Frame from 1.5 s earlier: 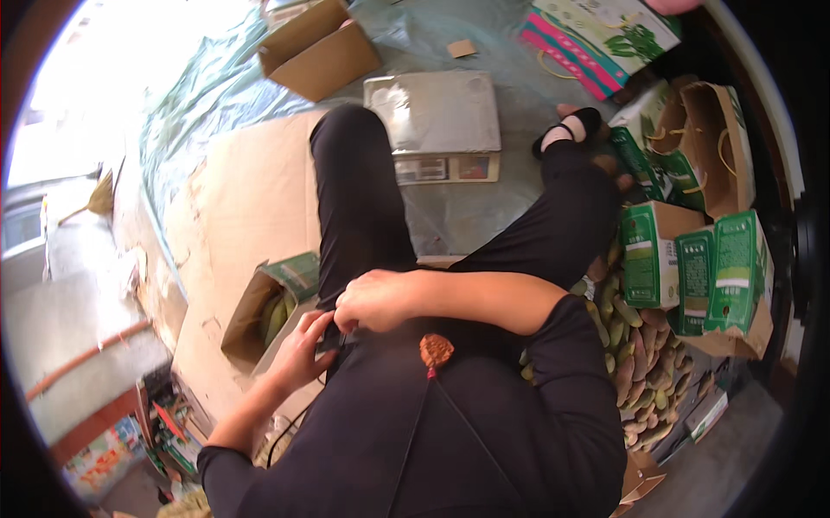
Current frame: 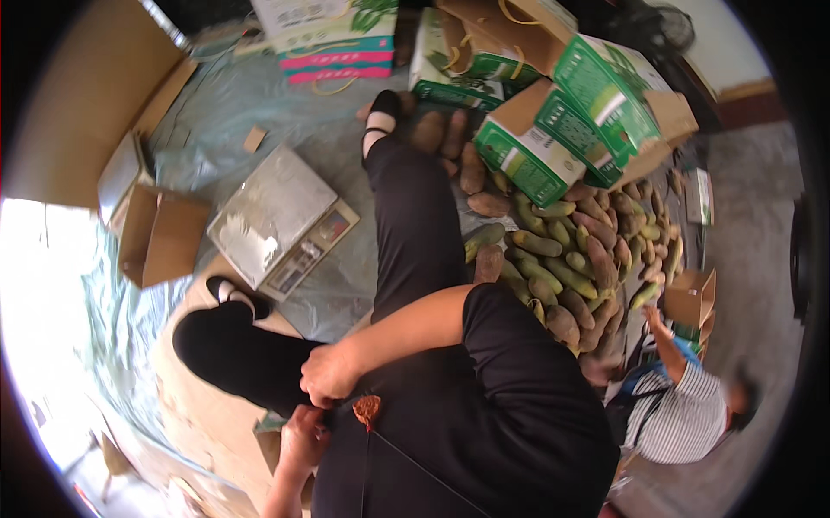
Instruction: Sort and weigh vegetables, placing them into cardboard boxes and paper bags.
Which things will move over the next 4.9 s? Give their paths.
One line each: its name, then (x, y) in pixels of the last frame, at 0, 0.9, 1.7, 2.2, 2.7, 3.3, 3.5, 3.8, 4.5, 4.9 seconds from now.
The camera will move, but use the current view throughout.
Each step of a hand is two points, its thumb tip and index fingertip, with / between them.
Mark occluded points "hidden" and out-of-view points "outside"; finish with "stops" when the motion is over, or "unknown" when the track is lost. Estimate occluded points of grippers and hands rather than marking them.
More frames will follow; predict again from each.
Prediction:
green and white cardboard box with yellow rope handles: (620, 104) (622, 107) (609, 72) (277, 76) (247, 193) (256, 194) (250, 198) (246, 198) (254, 203) (257, 201)
plump brown cucumber: (489, 264) (489, 264) (489, 264) (489, 264) (489, 264) (489, 264) (489, 264) (487, 268) (492, 214) (312, 90)
left hand: (325, 433)/(324, 415) (272, 262)/(272, 246) (262, 248)/(262, 232) (191, 235)/(178, 215) (253, 256)/(236, 220) (245, 259)/(240, 229) (245, 257)/(241, 231) (244, 259)/(242, 246) (258, 259)/(255, 252) (261, 260)/(260, 250)
right hand: (335, 396)/(335, 406) (684, 127)/(683, 133) (688, 88)/(679, 84) (339, 105)/(336, 92) (315, 189)/(307, 187) (496, 173)/(493, 161) (515, 240)/(517, 227) (485, 278)/(508, 261) (484, 228)/(506, 202) (327, 109)/(313, 53)

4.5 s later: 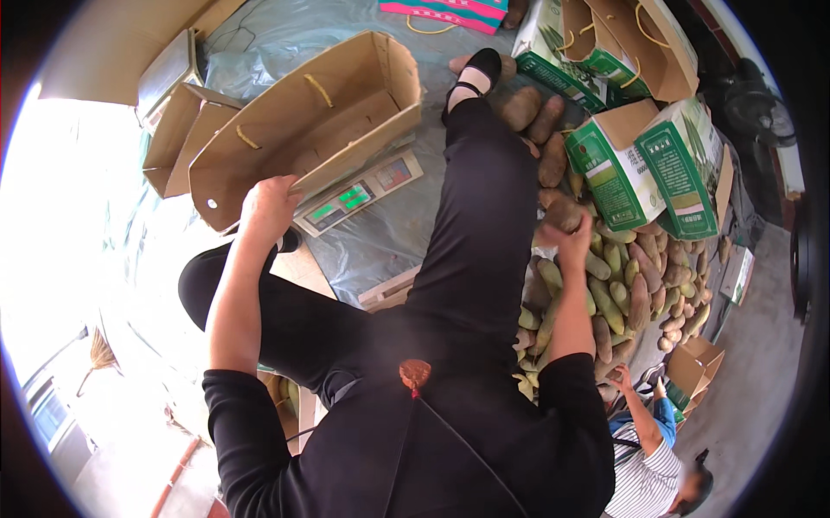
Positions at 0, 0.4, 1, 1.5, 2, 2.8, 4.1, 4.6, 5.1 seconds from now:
green and white cardboard box with yellow rope handles: (309, 129) (308, 128) (325, 128) (309, 138) (313, 141) (317, 132) (303, 149) (334, 112) (319, 132)
plump brown cucumber: (562, 216) (448, 18) (294, 179) (312, 170) (312, 170) (312, 170) (312, 170) hidden hidden
long yellow-green cucumber: (557, 343) (557, 343) (557, 343) (557, 343) (557, 343) (543, 344) (316, 98) (332, 118) (342, 132)
left hand: (300, 196)/(298, 186) (304, 197)/(304, 185) (306, 208)/(313, 195) (294, 199)/(296, 184) (288, 197)/(288, 189) (295, 203)/(296, 190) (308, 208)/(310, 195) (299, 202)/(303, 188) (292, 198)/(295, 173)
right hand: (548, 227)/(577, 208) (450, 50)/outside (301, 188)/(283, 171) (462, 96)/(457, 63) (579, 313)/(586, 311) (552, 320)/(554, 324) (279, 69)/(283, 82) (278, 152)/(286, 138) (597, 181)/(597, 171)

